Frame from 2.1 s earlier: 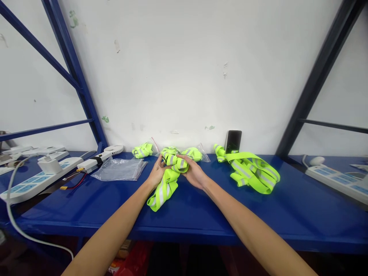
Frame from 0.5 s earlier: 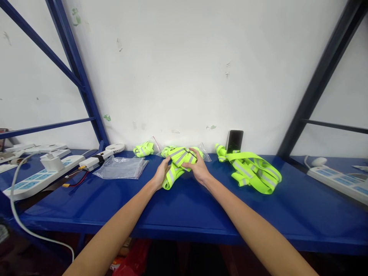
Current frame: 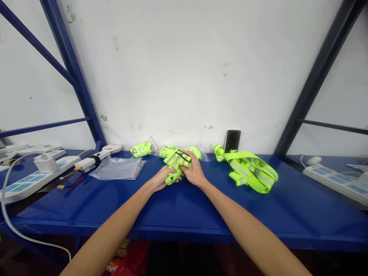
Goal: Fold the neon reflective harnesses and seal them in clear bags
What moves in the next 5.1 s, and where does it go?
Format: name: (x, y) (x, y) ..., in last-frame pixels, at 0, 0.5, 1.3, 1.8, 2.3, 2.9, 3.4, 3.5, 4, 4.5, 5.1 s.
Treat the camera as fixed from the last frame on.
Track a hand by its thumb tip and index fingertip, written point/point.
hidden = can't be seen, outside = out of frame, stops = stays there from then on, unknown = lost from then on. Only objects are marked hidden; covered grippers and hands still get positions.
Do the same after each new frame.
neon reflective harness: (177, 163) (179, 162) (177, 173) (179, 171) (179, 171) (184, 169) (178, 169) (176, 168) (187, 164) (183, 169) (181, 171)
clear zip bag: (119, 168) (119, 168) (119, 168) (119, 168) (119, 168) (120, 168) (128, 164) (138, 162) (157, 169) (156, 173) (155, 174)
left hand: (178, 172)/(181, 168) (173, 167)/(177, 158) (179, 171)/(178, 162) (180, 170)/(177, 160) (180, 172)/(177, 163) (143, 161)/(141, 159) (137, 156)/(144, 156) (144, 157)/(152, 156) (179, 178)/(181, 157) (183, 182)/(181, 157) (184, 186)/(180, 158)
right hand: (183, 167)/(181, 152) (187, 166)/(183, 152) (183, 173)/(175, 162) (177, 164)/(178, 161) (177, 163)/(175, 159) (186, 158)/(188, 158) (184, 158)/(185, 158) (182, 157)/(184, 158) (192, 153)/(193, 155) (188, 155)/(190, 157) (185, 161)/(185, 163)

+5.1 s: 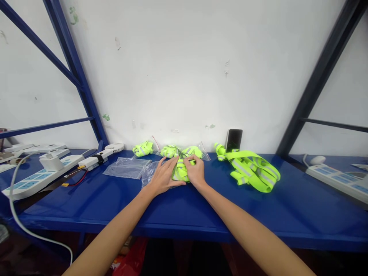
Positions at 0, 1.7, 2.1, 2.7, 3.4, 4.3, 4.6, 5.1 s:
neon reflective harness: (182, 170) (177, 173) (176, 174) (179, 177) (174, 173) (169, 176) (165, 175) (165, 174)
clear zip bag: (156, 172) (156, 175) (156, 173) (159, 174) (164, 172) (167, 176) (164, 175) (167, 173)
left hand: (185, 185)/(181, 157) (184, 184)/(178, 163) (182, 184)/(176, 165) (185, 189)/(182, 168) (182, 182)/(180, 160) (184, 189)/(185, 160) (181, 176)/(180, 154) (179, 160)/(179, 165)
right hand: (186, 160)/(186, 162) (182, 163)/(182, 162) (177, 166)/(181, 168) (179, 173)/(177, 171) (177, 168)/(178, 171) (176, 181)/(181, 178) (174, 176)/(181, 174) (180, 163)/(179, 168)

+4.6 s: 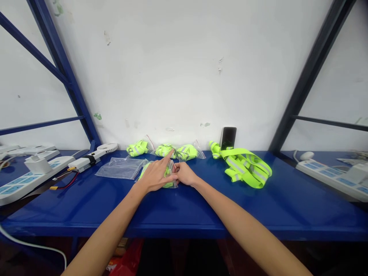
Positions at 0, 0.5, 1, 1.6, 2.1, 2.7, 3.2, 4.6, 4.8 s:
left hand: (175, 175)/(174, 153) (173, 160)/(173, 164) (174, 159)/(174, 164) (171, 157)/(172, 160) (172, 157)/(172, 159) (173, 161)/(174, 163) (172, 159)/(171, 162) (170, 155)/(168, 162) (170, 155)/(167, 162)
right hand: (168, 175)/(175, 174) (174, 162)/(174, 167) (174, 164)/(173, 168) (170, 170)/(172, 172) (172, 177)/(173, 174) (175, 176)/(173, 175) (171, 170)/(172, 173) stops

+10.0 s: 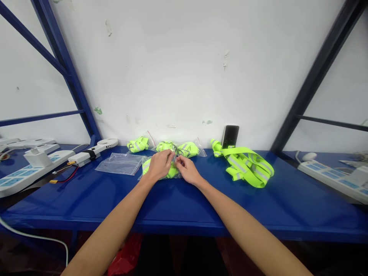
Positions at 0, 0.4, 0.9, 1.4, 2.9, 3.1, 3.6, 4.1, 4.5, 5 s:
neon reflective harness: (162, 168) (162, 168) (159, 166) (158, 166) (158, 165) (158, 165) (158, 166) (159, 165) (163, 158) (174, 140)
clear zip bag: (163, 167) (163, 168) (160, 165) (160, 165) (159, 164) (159, 164) (160, 165) (160, 165) (164, 156) (175, 138)
left hand: (174, 153)/(174, 157) (174, 154)/(174, 158) (167, 149)/(167, 154) (166, 148)/(167, 153) (165, 148)/(166, 152) (165, 148)/(166, 153) (165, 148)/(167, 152) (165, 147)/(167, 151) (156, 147)/(159, 145) (171, 157)/(169, 160)
right hand: (176, 163)/(176, 165) (176, 162)/(176, 165) (176, 168)/(176, 169) (175, 168)/(176, 170) (176, 168)/(177, 170) (176, 168)/(176, 170) (176, 165)/(176, 167) (174, 163)/(177, 168) (177, 160)/(180, 168) (206, 128)/(204, 133)

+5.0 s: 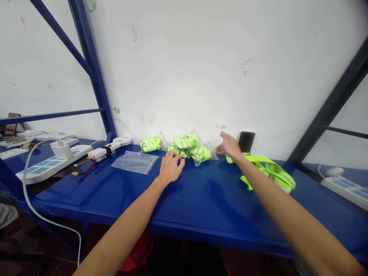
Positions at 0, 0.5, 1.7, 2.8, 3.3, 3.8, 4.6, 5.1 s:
neon reflective harness: (266, 172) (252, 180) (208, 202) hidden (196, 196) (199, 195) (203, 199) (204, 194)
left hand: (184, 159)/(182, 162) (190, 165)/(190, 169) (187, 162)/(195, 175) (199, 212)/(196, 201) (187, 154)/(185, 154) (187, 157)/(189, 148) (188, 153)/(198, 161) (186, 151)/(197, 156)
right hand: (222, 132)/(218, 137) (239, 174)/(241, 166) (206, 166)/(204, 164) (295, 261)/(256, 219) (194, 159)/(193, 161) (204, 156)/(202, 150) (202, 155)/(199, 148) (208, 153)/(206, 145)

